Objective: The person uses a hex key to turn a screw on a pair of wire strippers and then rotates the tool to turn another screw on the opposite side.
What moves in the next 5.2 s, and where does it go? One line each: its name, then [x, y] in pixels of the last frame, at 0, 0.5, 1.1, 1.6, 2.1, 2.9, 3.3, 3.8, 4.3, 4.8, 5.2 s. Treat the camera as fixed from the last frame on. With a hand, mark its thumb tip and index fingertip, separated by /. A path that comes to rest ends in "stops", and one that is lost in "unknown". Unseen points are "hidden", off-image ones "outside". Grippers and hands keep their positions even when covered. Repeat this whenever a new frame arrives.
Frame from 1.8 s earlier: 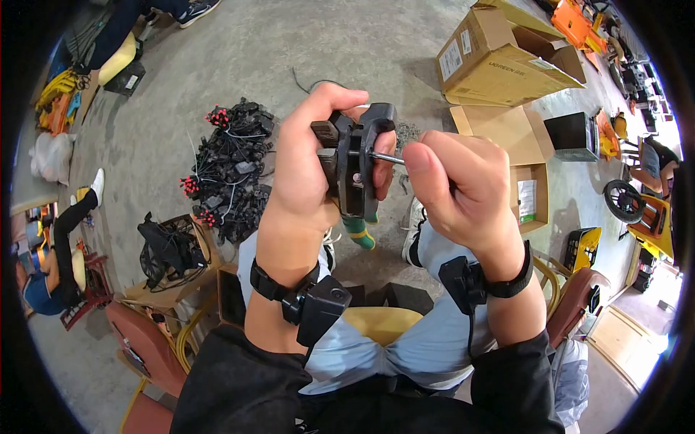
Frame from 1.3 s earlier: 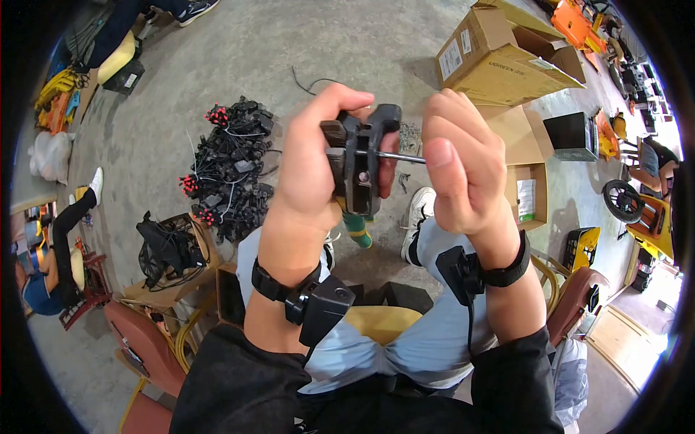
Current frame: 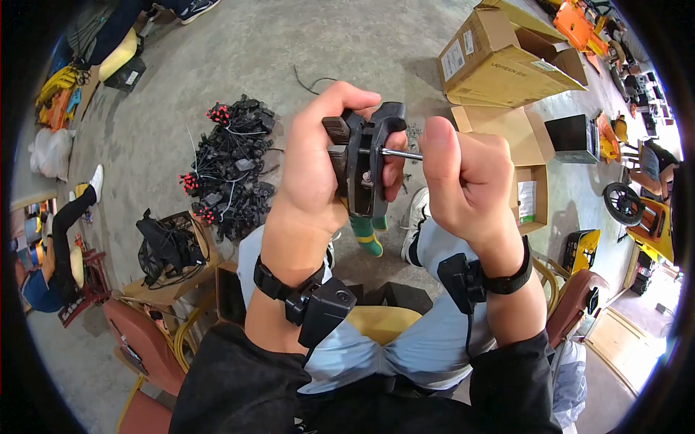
black wire strippers with green and yellow handles: [364, 169] [369, 171] [373, 172] [369, 150] [369, 164] [362, 156] [372, 165] [372, 168] [357, 155] [376, 175] [377, 176]
metal hex key: [415, 156] [412, 165] [413, 161] [419, 143] [413, 156] [424, 140] [417, 153] [410, 162] [418, 139] [427, 166] [425, 165]
left hand: [354, 87]/[386, 131] [363, 86]/[393, 134] [374, 92]/[397, 135] [346, 85]/[382, 132] [355, 85]/[389, 130] [335, 81]/[383, 123] [356, 85]/[391, 128] [360, 87]/[386, 125] [338, 83]/[373, 115] [373, 91]/[400, 135] [377, 88]/[402, 138]
right hand: [421, 126]/[404, 155] [413, 147]/[420, 173] [410, 141]/[422, 173] [423, 107]/[436, 176] [417, 132]/[407, 151] [437, 109]/[406, 156] [422, 127]/[410, 149] [409, 147]/[421, 170] [425, 126]/[425, 170] [439, 166]/[427, 170] [435, 166]/[433, 177]

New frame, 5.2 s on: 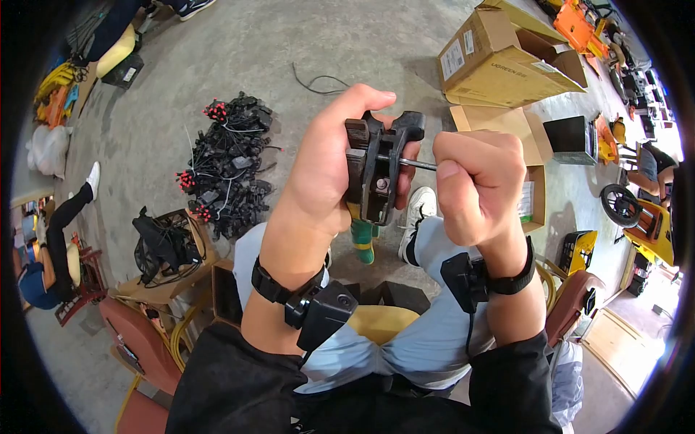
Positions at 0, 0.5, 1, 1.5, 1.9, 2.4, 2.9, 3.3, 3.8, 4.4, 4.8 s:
black wire strippers with green and yellow handles: [379, 176] [371, 157] [357, 144] [367, 164] [365, 166] [361, 160] [367, 166] [366, 166] [358, 159] stops
metal hex key: [429, 166] [419, 145] [405, 127] [416, 153] [414, 156] [419, 150] [418, 153] [412, 154] [403, 144] [415, 141] [409, 146]
left hand: [381, 87]/[405, 137] [353, 81]/[387, 120] [323, 72]/[367, 119] [349, 75]/[389, 125] [351, 78]/[389, 132] [342, 78]/[381, 119] [355, 79]/[389, 133] [353, 78]/[390, 132] [342, 76]/[384, 130] stops
right hand: [439, 167]/[436, 178] [429, 133]/[421, 171] [422, 105]/[424, 161] [424, 140]/[421, 159] [418, 151]/[414, 164] [442, 128]/[428, 165] [426, 139]/[424, 153] [423, 142]/[435, 152] [409, 143]/[415, 157] [441, 112]/[419, 164] [421, 136]/[423, 159]

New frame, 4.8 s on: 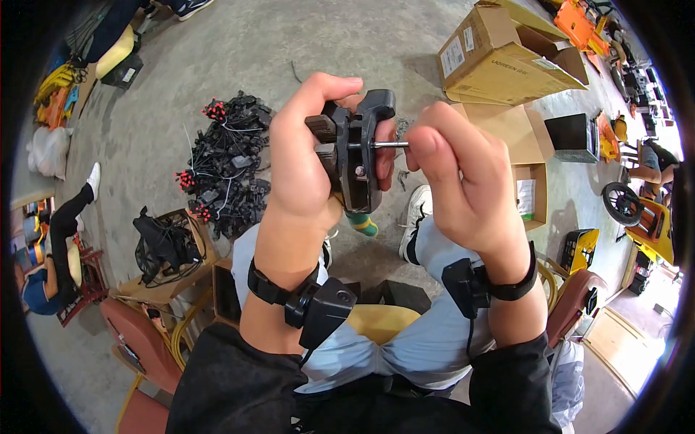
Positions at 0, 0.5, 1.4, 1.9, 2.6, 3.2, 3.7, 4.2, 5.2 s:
metal hex key: [403, 144] [419, 139] [408, 140] [397, 147] [416, 134] [397, 153] [398, 137] [393, 136] [408, 139]
left hand: [335, 71]/[383, 129] [326, 70]/[370, 126] [323, 74]/[368, 114] [332, 73]/[373, 121] [325, 73]/[368, 110] [339, 76]/[374, 125] [330, 74]/[368, 113] [317, 65]/[367, 120] [329, 68]/[376, 126]
right hand: [415, 134]/[418, 158] [448, 112]/[420, 159] [432, 100]/[415, 172] [417, 133]/[412, 160] [430, 107]/[397, 154] [404, 156]/[421, 157] [413, 115]/[411, 163] [410, 124]/[408, 160] [439, 108]/[415, 164]

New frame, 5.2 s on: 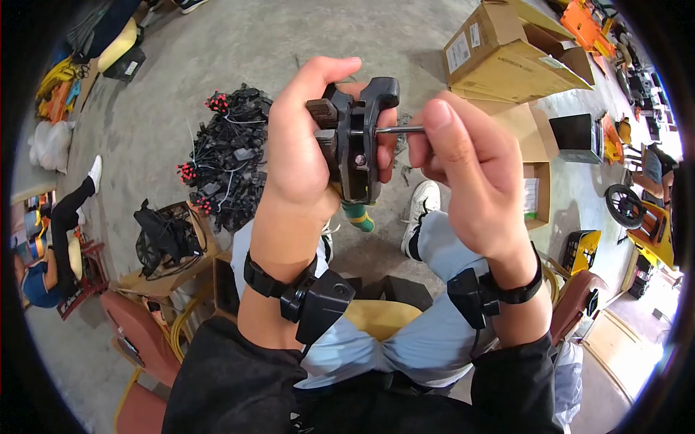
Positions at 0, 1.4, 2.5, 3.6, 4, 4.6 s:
metal hex key: [416, 129] [406, 133] [410, 130] [407, 136] [436, 122] [413, 149]
left hand: [334, 56]/[382, 116] [343, 61]/[381, 111] [340, 63]/[378, 105] [340, 63]/[382, 110] [346, 60]/[383, 116] [354, 70]/[387, 122]
right hand: [449, 97]/[422, 155] [424, 99]/[430, 160] [426, 106]/[419, 153] [426, 122]/[422, 160] [449, 89]/[441, 157] [422, 147]/[438, 153]

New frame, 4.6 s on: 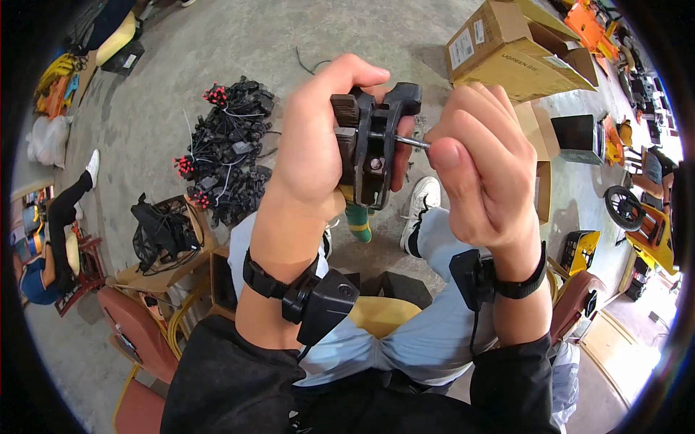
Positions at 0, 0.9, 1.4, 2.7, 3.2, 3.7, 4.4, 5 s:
black wire strippers with green and yellow handles: [372, 152] [370, 148] [374, 151] [387, 139] [392, 137] [370, 143] [372, 149] [365, 146]
metal hex key: [424, 145] [445, 127] [432, 144] [436, 133] [435, 132] [443, 134] [423, 139] [435, 133]
left hand: [362, 61]/[396, 117] [353, 57]/[386, 107] [364, 58]/[395, 116] [383, 74]/[388, 97] [381, 77]/[382, 93] [342, 51]/[399, 98] [358, 56]/[397, 109] [347, 53]/[394, 113]
right hand: [435, 144]/[449, 150] [474, 89]/[448, 162] [448, 130]/[451, 159] [439, 92]/[450, 153] [438, 96]/[449, 154] [475, 103]/[449, 163] [438, 118]/[439, 160] [468, 101]/[436, 150]

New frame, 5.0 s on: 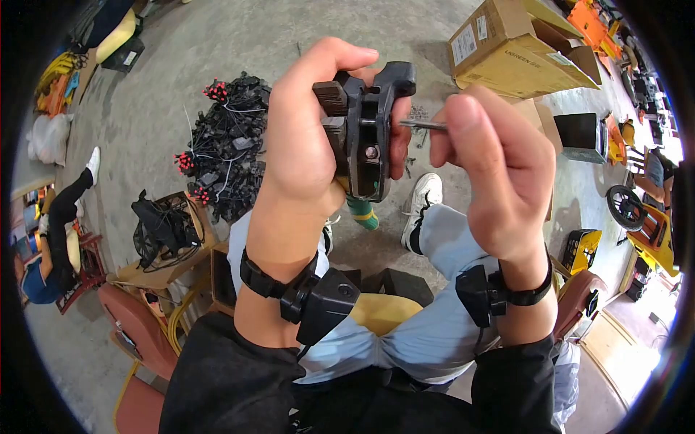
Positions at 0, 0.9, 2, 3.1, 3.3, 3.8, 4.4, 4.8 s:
black wire strippers with green and yellow handles: [366, 140] [378, 132] [379, 130] [363, 135] [354, 139] [358, 146] [369, 134] [361, 132]
metal hex key: [440, 127] [430, 123] [431, 122] [416, 125] [422, 133] [432, 143] [420, 130] [438, 123]
left hand: [348, 44]/[396, 106] [371, 51]/[389, 88] [369, 64]/[375, 85] [344, 45]/[380, 87] [330, 42]/[373, 90] [345, 50]/[385, 102] [338, 68]/[362, 91] [329, 61]/[369, 81]
right hand: [474, 94]/[440, 145] [445, 81]/[429, 138] [448, 87]/[425, 133] [430, 117]/[421, 122] [412, 134]/[413, 129] [420, 152]/[417, 141] [441, 98]/[438, 160] [455, 95]/[455, 159]

